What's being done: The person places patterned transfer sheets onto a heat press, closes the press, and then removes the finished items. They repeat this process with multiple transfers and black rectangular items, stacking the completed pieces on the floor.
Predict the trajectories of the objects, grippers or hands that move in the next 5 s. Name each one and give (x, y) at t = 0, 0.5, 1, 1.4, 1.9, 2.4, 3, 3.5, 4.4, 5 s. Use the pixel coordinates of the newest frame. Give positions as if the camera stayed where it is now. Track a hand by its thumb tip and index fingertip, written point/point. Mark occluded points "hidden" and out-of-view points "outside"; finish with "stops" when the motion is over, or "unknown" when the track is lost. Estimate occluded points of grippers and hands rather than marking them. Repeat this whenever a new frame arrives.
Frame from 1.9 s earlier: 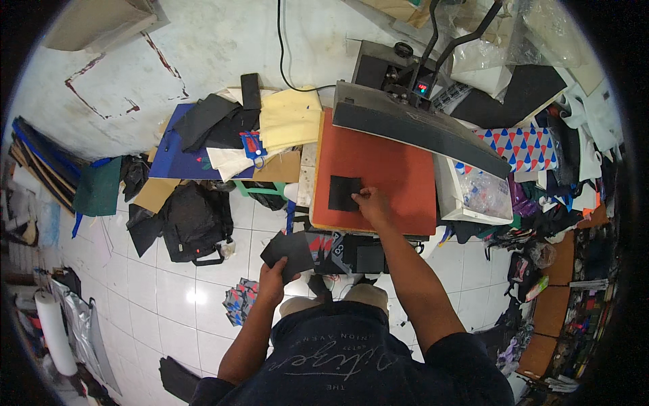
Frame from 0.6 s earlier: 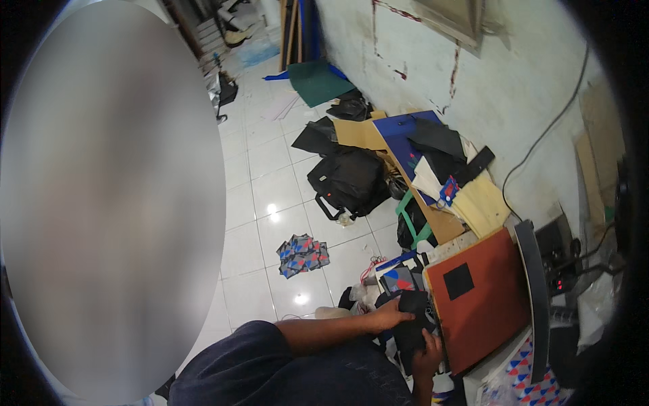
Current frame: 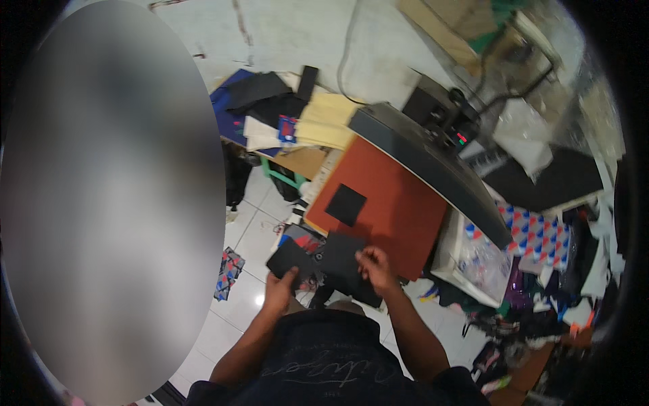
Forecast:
black square piece: (344, 255) (378, 226) stops
black square piece: (294, 261) (296, 267) (298, 272) (317, 268) (354, 264) (357, 280) (407, 250) (406, 244) (409, 244) (414, 246)
black square piece: (280, 262) (282, 259) (285, 263) (304, 257) (331, 250) (332, 266) (315, 253) (306, 262) (313, 262) (309, 257)
left hand: (297, 269)/(296, 261) (293, 270)/(292, 263) (296, 276)/(296, 269) (305, 269)/(309, 262) (339, 265)/(340, 259) (343, 271)/(346, 267) (316, 260)/(317, 254) (305, 270)/(306, 262) (313, 269)/(313, 264) (309, 265)/(309, 259)
right hand: (360, 253)/(362, 256) (389, 230)/(392, 229) (389, 230)/(394, 227) (387, 230)/(400, 227) (359, 271)/(360, 272) (371, 280)/(365, 279) (418, 254)/(428, 250) (416, 253)/(424, 253) (416, 256)/(425, 252) (397, 253)/(406, 247)

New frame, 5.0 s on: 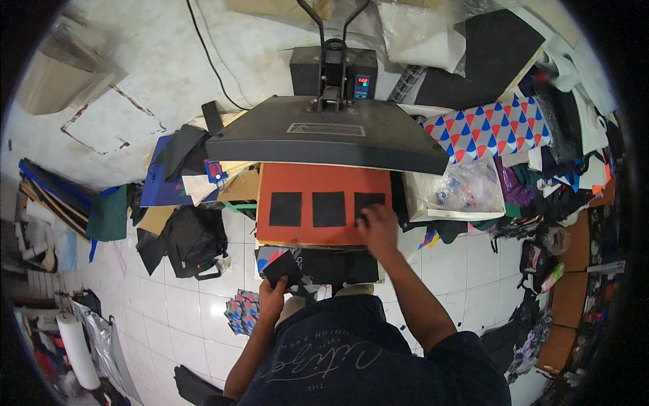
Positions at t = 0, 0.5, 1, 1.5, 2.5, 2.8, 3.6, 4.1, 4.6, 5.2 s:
black square piece: (283, 270) (272, 266) (276, 266) (261, 266) (250, 252) (254, 260) (300, 168) (295, 165) (291, 162) (283, 163)
left hand: (285, 277)/(284, 271) (272, 273)/(273, 269) (270, 276)/(274, 269) (257, 277)/(260, 266) (239, 258)/(242, 250) (230, 262)/(231, 249) (255, 353)/(255, 352) (233, 329)/(235, 328) (239, 342)/(241, 342) (223, 330)/(224, 329)
right hand: (359, 223)/(364, 212) (312, 238)/(325, 219) (316, 234)/(326, 218) (343, 221)/(360, 209) (277, 249)/(274, 264) (262, 251)/(268, 255) (307, 162)/(315, 154) (302, 164)/(310, 157) (300, 157)/(310, 140) (342, 292)/(347, 285)

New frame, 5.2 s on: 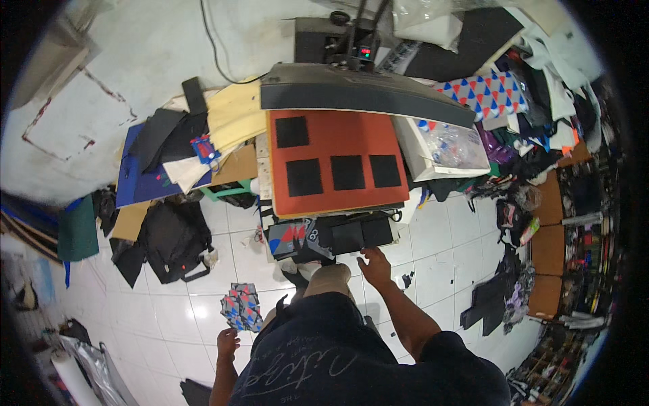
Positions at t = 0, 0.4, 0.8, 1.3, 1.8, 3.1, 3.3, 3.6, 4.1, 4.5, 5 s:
black square piece: hidden hidden hidden hidden hidden (326, 246) (325, 223) (334, 144) (331, 136) (331, 136) (338, 134)
small stack of black squares: (347, 238) (347, 238) (347, 238) (344, 237) (352, 231) (312, 257) (310, 257) (302, 259) (299, 273) (302, 270) (310, 266)
left hand: (234, 330)/(233, 329) (222, 310)/(221, 307) (234, 332)/(234, 331) (238, 321)/(239, 320) (256, 323)/(256, 322) (304, 255)/(304, 247) (295, 261)/(292, 253) (287, 266)/(284, 260) (284, 279)/(282, 273) (289, 276)/(285, 270) (293, 273)/(290, 267)
right hand: (360, 259)/(363, 252) (348, 253)/(347, 235) (352, 250)/(350, 240) (351, 247)/(350, 240) (354, 240)/(353, 234) (331, 238)/(333, 238) (332, 216)/(334, 218) (344, 149)/(343, 149) (337, 130)/(342, 125) (340, 131)/(346, 122) (342, 124)/(349, 115)

